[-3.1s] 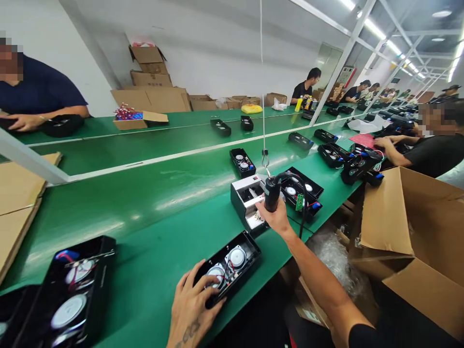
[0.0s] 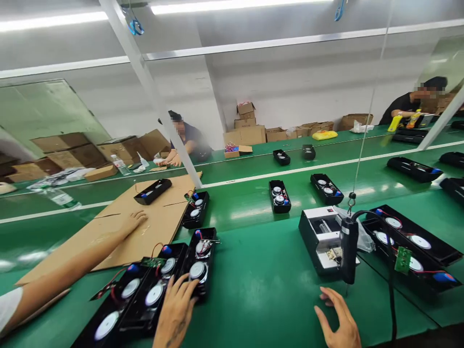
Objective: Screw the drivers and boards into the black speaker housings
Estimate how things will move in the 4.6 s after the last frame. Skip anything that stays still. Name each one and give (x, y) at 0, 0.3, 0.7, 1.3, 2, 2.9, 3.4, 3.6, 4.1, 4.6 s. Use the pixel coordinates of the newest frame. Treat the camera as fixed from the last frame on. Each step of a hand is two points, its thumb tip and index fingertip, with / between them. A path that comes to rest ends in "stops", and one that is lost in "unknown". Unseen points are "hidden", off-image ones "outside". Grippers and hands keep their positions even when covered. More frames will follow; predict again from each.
black speaker housing with drivers: (199, 261) (245, 284) (286, 297) (284, 294) (291, 303) (290, 280) (292, 283) (293, 284) (293, 284) (292, 290)
left hand: (193, 295)/(200, 283) (272, 298)/(275, 287) (268, 315)/(271, 314) (272, 316)/(274, 305) (277, 327)/(280, 316) (280, 301)/(269, 296) (281, 311)/(277, 302) (281, 310)/(276, 300) (279, 314)/(277, 302) (281, 317)/(280, 312)
right hand: (317, 307)/(319, 291) (276, 337)/(285, 290) (306, 292)/(296, 273) (289, 303)/(283, 306) (297, 331)/(290, 328) (284, 298)/(271, 284) (284, 307)/(277, 294) (283, 305)/(277, 294) (283, 309)/(277, 293) (287, 313)/(280, 305)

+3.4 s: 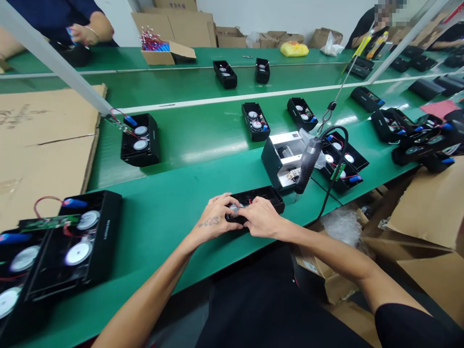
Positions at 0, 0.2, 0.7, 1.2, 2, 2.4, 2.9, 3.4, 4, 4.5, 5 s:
black electric screwdriver: (307, 165) (307, 165) (307, 165) (307, 165) (363, 160) (329, 152) (321, 195) (316, 193) (291, 210) (375, 158) (326, 157)
left hand: (242, 228)/(238, 222) (242, 227)/(237, 221) (241, 229)/(238, 222) (242, 231)/(241, 228) (243, 233)/(242, 233) stops
right hand: (245, 224)/(238, 216) (244, 223)/(238, 217) (243, 226)/(238, 216) (247, 228)/(241, 224) (332, 156)/(336, 157) (298, 160)/(308, 161) (284, 202)/(287, 194) (282, 200)/(284, 195) (258, 217)/(267, 213) (333, 154)/(342, 154) (302, 165)/(311, 160)

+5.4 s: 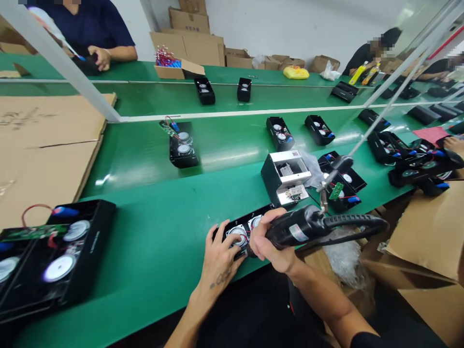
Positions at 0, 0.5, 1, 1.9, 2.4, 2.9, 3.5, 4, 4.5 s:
black electric screwdriver: (292, 228) (276, 231) (377, 185) (338, 172) (343, 178) (339, 200) (278, 230) (271, 265) (363, 222)
left hand: (245, 250)/(245, 248) (243, 250)/(245, 244) (240, 247)/(239, 251) (241, 245)/(239, 249) (240, 246)/(239, 249) (242, 248)/(240, 250) (241, 250)/(247, 244) (238, 249)/(249, 241) (235, 254)/(233, 252)
right hand: (255, 239)/(265, 225) (242, 240)/(251, 227) (378, 165)/(359, 163) (314, 168)/(321, 168) (316, 173)/(325, 172) (299, 206)/(305, 191) (240, 241)/(247, 222) (228, 265)/(237, 257) (315, 216)/(321, 208)

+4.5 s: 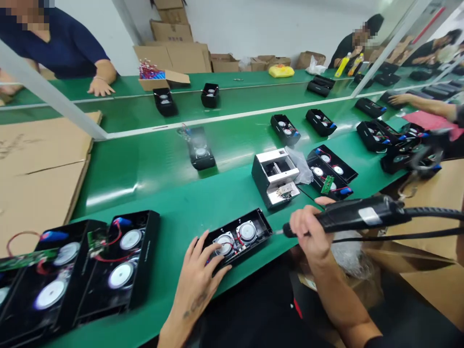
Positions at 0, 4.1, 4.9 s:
black electric screwdriver: (344, 216) (292, 188) (299, 183)
black speaker housing with drivers: (237, 240) hidden (187, 140)
black speaker housing with drivers: (200, 148) (200, 148) (226, 161)
right hand: (299, 214)/(305, 205) (286, 218)/(291, 209) (288, 222)/(289, 216)

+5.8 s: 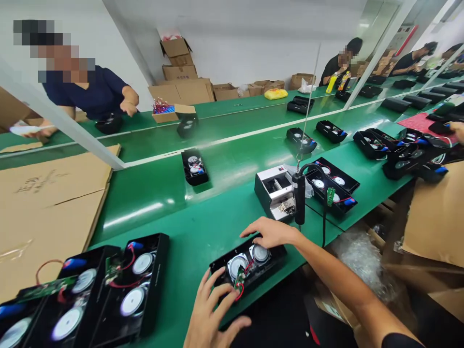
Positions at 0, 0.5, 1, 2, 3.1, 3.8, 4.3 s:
black electric screwdriver: (299, 197) (299, 197) (299, 197) (299, 197) (301, 194) (333, 184) (320, 202)
black speaker housing with drivers: (248, 263) (248, 260) (251, 261) (251, 247) (251, 257) stops
left hand: (241, 310)/(238, 291) (234, 282)/(230, 275) (240, 290)/(245, 277) (245, 276)/(238, 269) (245, 290)/(243, 286) (245, 285)/(242, 284) (247, 283)/(244, 281)
right hand: (258, 240)/(240, 241) (253, 277)/(246, 280) (260, 277)/(251, 286) (247, 264)/(238, 263) (288, 215)/(292, 201) (304, 186)/(311, 181) (293, 212)/(300, 199)

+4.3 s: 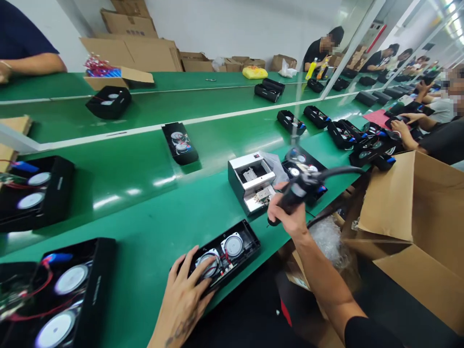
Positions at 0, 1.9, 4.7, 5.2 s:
black electric screwdriver: (294, 194) (312, 183) (275, 193) (275, 193)
black speaker housing with drivers: (221, 256) (221, 256) hidden (161, 155)
right hand: (265, 206)/(274, 192) (278, 181)/(292, 177) (273, 221)/(283, 211) unknown

